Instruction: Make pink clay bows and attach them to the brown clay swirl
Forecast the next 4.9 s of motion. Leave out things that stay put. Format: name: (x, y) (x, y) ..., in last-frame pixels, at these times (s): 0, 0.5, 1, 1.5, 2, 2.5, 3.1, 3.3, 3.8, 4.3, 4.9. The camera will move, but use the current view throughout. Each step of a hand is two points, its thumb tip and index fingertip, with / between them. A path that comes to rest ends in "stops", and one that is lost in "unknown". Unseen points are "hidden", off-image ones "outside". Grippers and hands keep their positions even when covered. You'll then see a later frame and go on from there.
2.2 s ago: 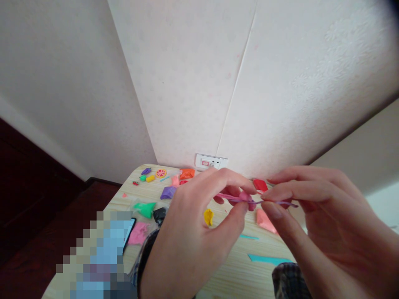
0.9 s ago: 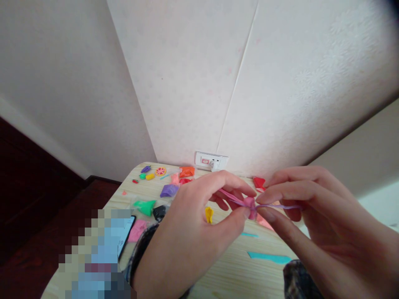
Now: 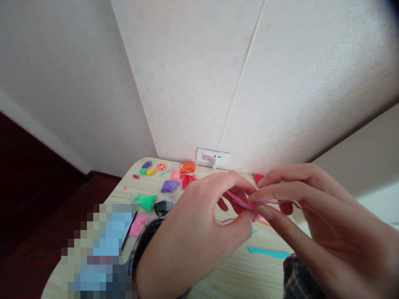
pink clay bow with purple trim: (252, 209) (251, 206) (258, 206) (259, 206) (260, 206) (257, 205) (259, 207) stops
left hand: (250, 210)/(263, 209) (261, 213)/(270, 207) (262, 211)/(269, 207) (267, 212)/(269, 206) (265, 211)/(268, 208) (259, 206)/(263, 204) (264, 213)/(272, 205) (268, 215)/(274, 206) (264, 208)/(267, 205) (264, 205)/(263, 201) (259, 197)/(270, 206)
right hand: (258, 209)/(249, 199) (256, 207)/(251, 205) (263, 209)/(263, 207) (265, 208)/(265, 206) (268, 207)/(265, 207) (265, 206)/(265, 202) (269, 205)/(268, 204) (268, 203)/(267, 203) (266, 205)/(265, 204) (266, 206)/(262, 202) (271, 208)/(264, 191)

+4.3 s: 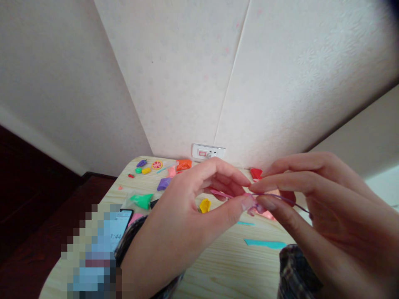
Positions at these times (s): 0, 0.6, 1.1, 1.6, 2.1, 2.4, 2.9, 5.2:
pink clay bow with purple trim: (252, 203) (253, 200) (254, 198) (254, 197) (255, 197) (253, 198) (252, 199) (242, 182)
left hand: (256, 198)/(254, 194) (250, 191)/(261, 199) (249, 189)/(262, 196) (248, 187)/(260, 190) (248, 189)/(260, 192) (248, 190)/(260, 189) (244, 188)/(259, 193) (248, 177)/(244, 181)
right hand: (257, 199)/(254, 196) (263, 201)/(256, 184) (261, 203)/(260, 190) (269, 200)/(257, 199) (270, 198)/(257, 194) (272, 201)/(256, 199) (270, 200)/(252, 198) unknown

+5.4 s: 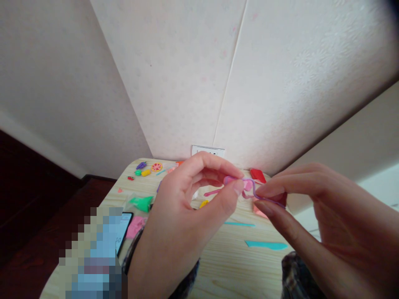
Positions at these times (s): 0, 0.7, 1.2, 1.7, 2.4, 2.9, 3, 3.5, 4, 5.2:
pink clay bow with purple trim: (241, 184) (245, 185) (244, 186) (243, 184) (237, 184) (235, 185) (235, 186) (231, 188) (236, 193) (251, 186)
left hand: (246, 180)/(243, 183) (251, 185)/(252, 177) (247, 181)/(253, 180) (249, 182)/(250, 179) (240, 186)/(248, 181) (242, 189)/(246, 182) (242, 190)/(246, 184) (236, 191)/(248, 187) (238, 198)/(248, 167) (247, 197)/(254, 166)
right hand: (257, 205)/(256, 201) (261, 199)/(256, 197) (261, 198)/(250, 196) (264, 203)/(247, 200) (258, 206)/(258, 182) (265, 207)/(257, 180) (262, 206)/(255, 182) (258, 197)/(249, 184) (253, 201)/(241, 186) (257, 196)/(255, 183)

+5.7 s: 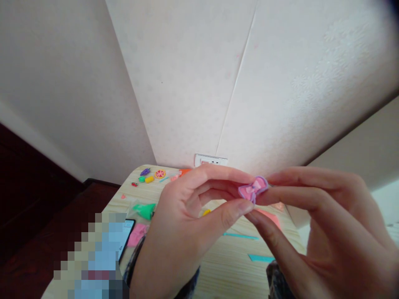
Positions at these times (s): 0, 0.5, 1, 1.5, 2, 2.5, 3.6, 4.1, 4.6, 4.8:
pink clay bow with purple trim: (253, 190) (253, 189) (254, 190) (250, 189) (244, 192) (243, 196) (254, 208) (258, 203) (262, 198) (258, 201)
left hand: (257, 199)/(261, 185) (254, 197)/(257, 186) (251, 198)/(263, 188) (244, 197)/(256, 187) (242, 201)/(260, 194) (240, 201)/(254, 183) (247, 213)/(270, 187) (249, 216)/(255, 168) (253, 202)/(262, 192) (260, 199)/(261, 199)
right hand: (253, 207)/(253, 204) (266, 208)/(259, 210) (289, 208)/(283, 211) (273, 210)/(266, 214) (261, 212)/(260, 212) (254, 215)/(253, 216) (258, 216)/(259, 208) (262, 210)/(259, 198) (261, 203)/(260, 190) (259, 207)/(257, 196)

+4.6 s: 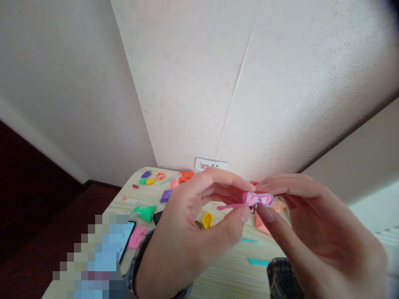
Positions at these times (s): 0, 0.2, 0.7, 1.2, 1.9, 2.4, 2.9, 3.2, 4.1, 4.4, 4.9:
pink clay bow with purple trim: (258, 200) (255, 203) (251, 201) (233, 255) hidden hidden hidden hidden hidden hidden hidden
left hand: (250, 204)/(258, 195) (257, 201)/(257, 201) (249, 202)/(251, 196) (236, 281)/(226, 229) unknown
right hand: (258, 205)/(256, 193) (256, 209)/(254, 199) (252, 205)/(250, 196) (237, 263)/(236, 255) unknown

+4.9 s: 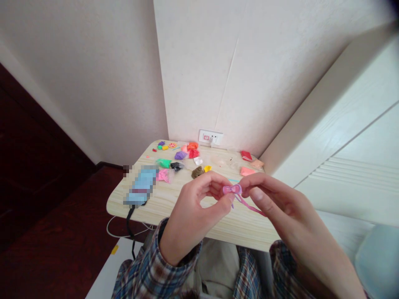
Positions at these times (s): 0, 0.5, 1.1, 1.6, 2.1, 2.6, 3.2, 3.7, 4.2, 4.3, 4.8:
pink clay bow with purple trim: (233, 190) (230, 186) (208, 175) (213, 159) (216, 135) (228, 118) (219, 120) stops
brown clay swirl: (198, 172) (198, 172) (198, 172) (197, 174) (205, 141) (221, 124) (216, 124) (218, 128) stops
left hand: (234, 194)/(235, 191) (233, 199)/(231, 183) (203, 182)/(201, 183) (196, 178)/(198, 167) (205, 143)/(204, 137) (222, 125)/(222, 118) (215, 122)/(219, 117) (217, 124)/(223, 119) stops
right hand: (244, 189)/(239, 195) (233, 184)/(233, 194) (212, 174)/(211, 179) (214, 158)/(213, 162) (219, 134)/(217, 141) (230, 117)/(228, 126) (222, 117)/(220, 126) (224, 118)/(222, 127) (223, 118)/(223, 124) stops

